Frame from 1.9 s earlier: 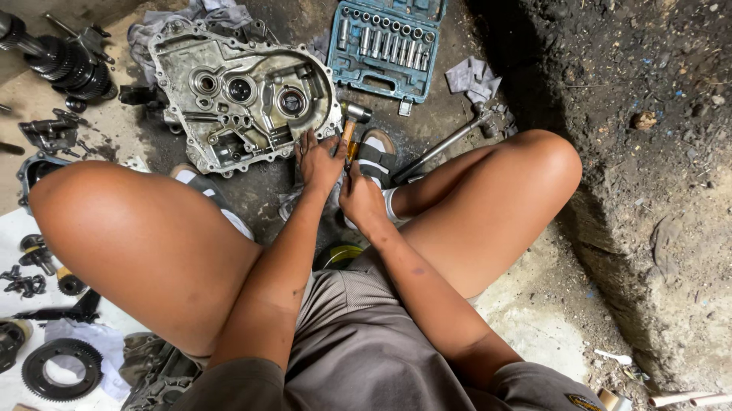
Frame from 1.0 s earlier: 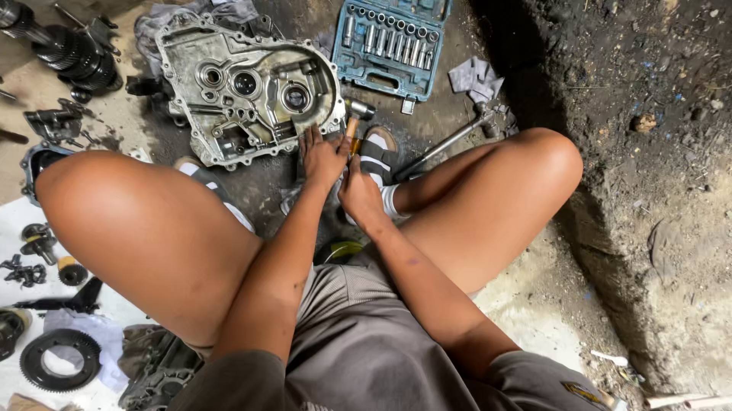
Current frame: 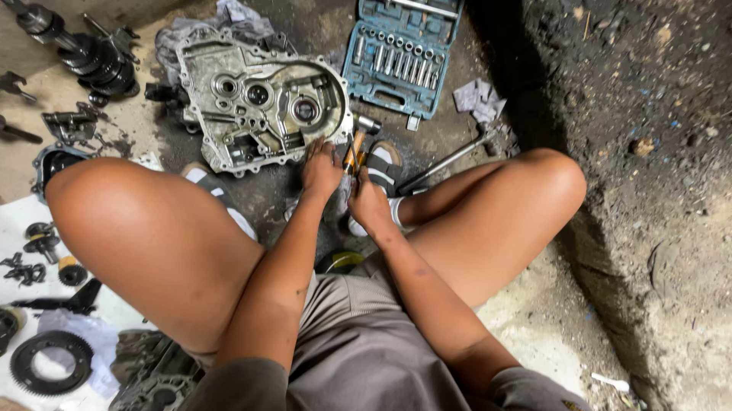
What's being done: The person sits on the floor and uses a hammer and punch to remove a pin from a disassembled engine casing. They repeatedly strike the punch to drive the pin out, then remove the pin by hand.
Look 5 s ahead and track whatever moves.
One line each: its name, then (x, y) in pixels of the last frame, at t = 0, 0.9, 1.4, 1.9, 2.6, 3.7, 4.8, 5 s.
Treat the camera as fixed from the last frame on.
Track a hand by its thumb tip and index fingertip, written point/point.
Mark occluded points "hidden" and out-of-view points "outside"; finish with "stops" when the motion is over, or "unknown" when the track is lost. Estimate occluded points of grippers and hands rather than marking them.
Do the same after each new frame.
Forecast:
black-handled screwdriver: (352, 175) (351, 174) (352, 173) (350, 173) (341, 179) (344, 177) (366, 163) (359, 162)
left hand: (338, 150)/(334, 140) (354, 150)/(342, 140) (353, 150)/(343, 138) (352, 148)/(342, 141) (338, 150)/(333, 152) (341, 151)/(333, 147) (337, 147)/(324, 131) (335, 145)/(323, 140)
right hand: (354, 181)/(358, 169) (351, 188)/(360, 171) (351, 186)/(359, 171) (350, 188)/(358, 169) (341, 195)/(354, 176) (343, 188)/(348, 177) (363, 166)/(371, 154) (351, 165)/(359, 157)

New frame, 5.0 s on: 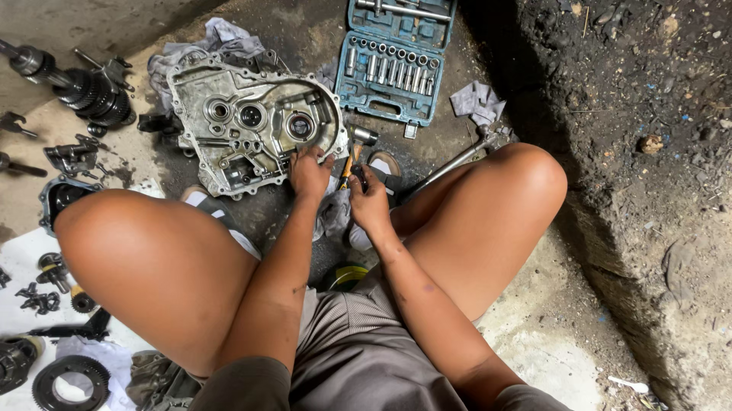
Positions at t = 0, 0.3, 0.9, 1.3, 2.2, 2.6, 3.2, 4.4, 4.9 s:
black-handled screwdriver: (358, 172) (353, 171) (366, 174) (362, 176) (355, 153) (347, 156) (362, 160) (335, 177) (351, 177)
left hand: (334, 155)/(322, 152) (335, 157)/(325, 150) (321, 150)/(322, 146) (330, 152)/(331, 150) (330, 152)/(331, 152) (329, 152)/(331, 152) (329, 150)/(328, 151) (311, 160)/(316, 150) (310, 161)/(316, 152)
right hand: (350, 177)/(358, 167) (348, 176)/(355, 166) (358, 175)/(365, 165) (355, 179)/(362, 169) (370, 168)/(369, 162) (369, 165)/(372, 161) (369, 181)/(373, 178) (357, 197)/(350, 177) (361, 204)/(357, 175)

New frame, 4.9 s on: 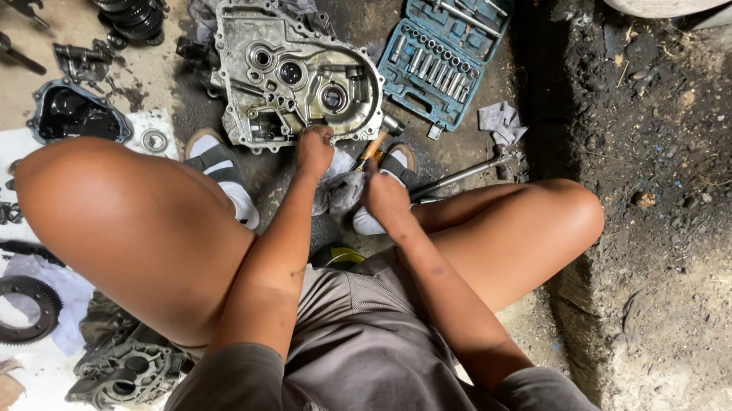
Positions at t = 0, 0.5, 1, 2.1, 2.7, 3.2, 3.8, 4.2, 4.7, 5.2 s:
black-handled screwdriver: (364, 162) (346, 159) (406, 140) (365, 165) (380, 164) (378, 156) stops
left hand: (325, 135)/(333, 128) (325, 134)/(332, 127) (342, 136)/(343, 135) (325, 127)/(327, 123) (331, 143)/(332, 138) (331, 153)/(324, 140) (338, 146)/(335, 140) (342, 148)/(343, 137) (339, 152)/(328, 142) (314, 160)/(305, 162)
right hand: (367, 191)/(369, 161) (352, 192)/(353, 164) (401, 155)/(413, 139) (368, 181)/(372, 162) (380, 177)/(386, 159) (379, 175)/(384, 154) (383, 173)/(387, 154) (386, 172)/(391, 152) (383, 172)/(389, 154) (383, 166)/(390, 146)

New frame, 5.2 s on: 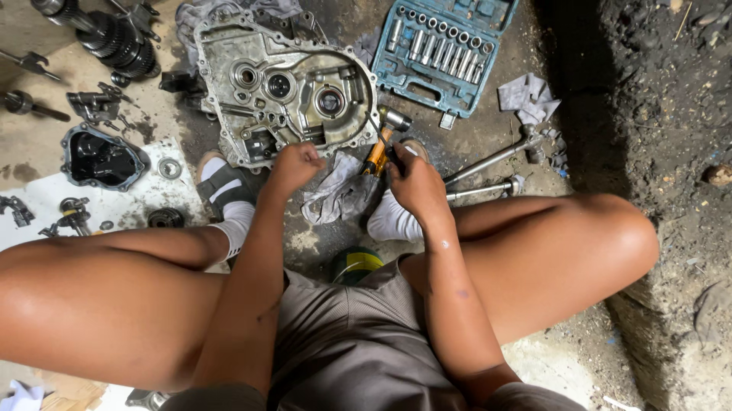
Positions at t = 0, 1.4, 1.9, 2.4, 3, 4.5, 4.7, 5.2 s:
black-handled screwdriver: (390, 153) (352, 175) (345, 168) (338, 169) (384, 154) (365, 166) stops
left hand: (327, 163)/(318, 167) (325, 142)/(335, 138) (325, 145)/(332, 139) (327, 140)/(327, 139) (337, 151)/(336, 143) (326, 152)/(324, 146) (317, 149)/(318, 145) (330, 155)/(319, 146)
right hand: (391, 167)/(397, 143) (361, 197)/(360, 174) (356, 201)/(355, 170) (348, 207)/(350, 171) (387, 174)/(392, 153) (368, 183)/(370, 160) stops

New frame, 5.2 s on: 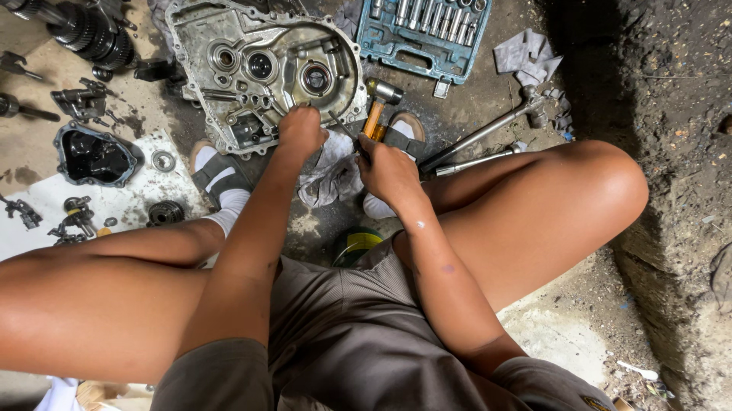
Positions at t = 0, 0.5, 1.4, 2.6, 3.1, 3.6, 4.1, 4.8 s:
black-handled screwdriver: (357, 143) (359, 137) (346, 152) (358, 137) (362, 145) (379, 134) (372, 142) (355, 152)
left hand: (326, 135)/(314, 127) (293, 130)/(281, 131) (312, 142)/(325, 120) (330, 130)/(331, 136) (354, 125)/(357, 127) (364, 120)/(371, 118) (357, 123)/(362, 128) (339, 132)/(347, 135)
right hand: (358, 161)/(359, 137) (364, 158)/(365, 134) (358, 169)/(356, 152) (367, 148)/(372, 142) (364, 156)/(355, 142) (379, 145)/(373, 131) (373, 154)/(366, 139) (354, 161)/(348, 149)

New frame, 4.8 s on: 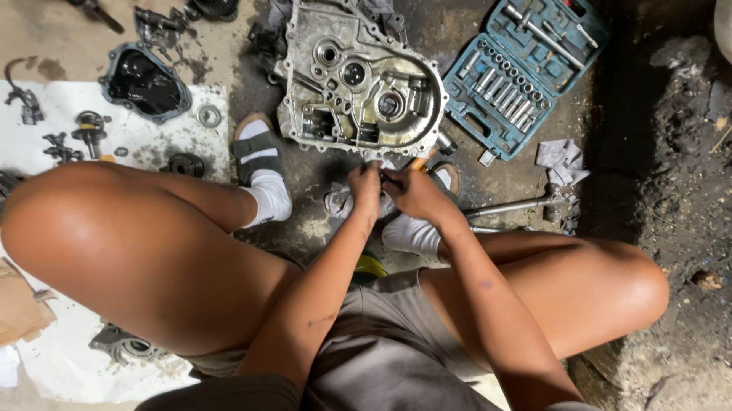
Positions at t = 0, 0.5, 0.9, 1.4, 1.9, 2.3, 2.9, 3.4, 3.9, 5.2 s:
black-handled screwdriver: (390, 179) (438, 150) (429, 151) (422, 145) (402, 150) (372, 156) (378, 153) (384, 167) (399, 146) (520, 63)
left hand: (377, 155)/(383, 160) (356, 163)/(355, 136) (344, 150)/(352, 143) (351, 146)/(348, 143) (325, 175)/(331, 172) (340, 140)/(338, 140) (365, 134)/(376, 137) (366, 145)/(375, 162) (340, 140)/(335, 122) (327, 136)/(338, 124)
right hand: (387, 187)/(384, 174) (441, 165)/(444, 149) (427, 162)/(428, 142) (424, 161)/(425, 139) (403, 166)/(401, 147) (377, 175)/(377, 166) (386, 170)/(378, 154) (388, 181)/(382, 166) (408, 164)/(405, 149) (520, 96)/(531, 64)

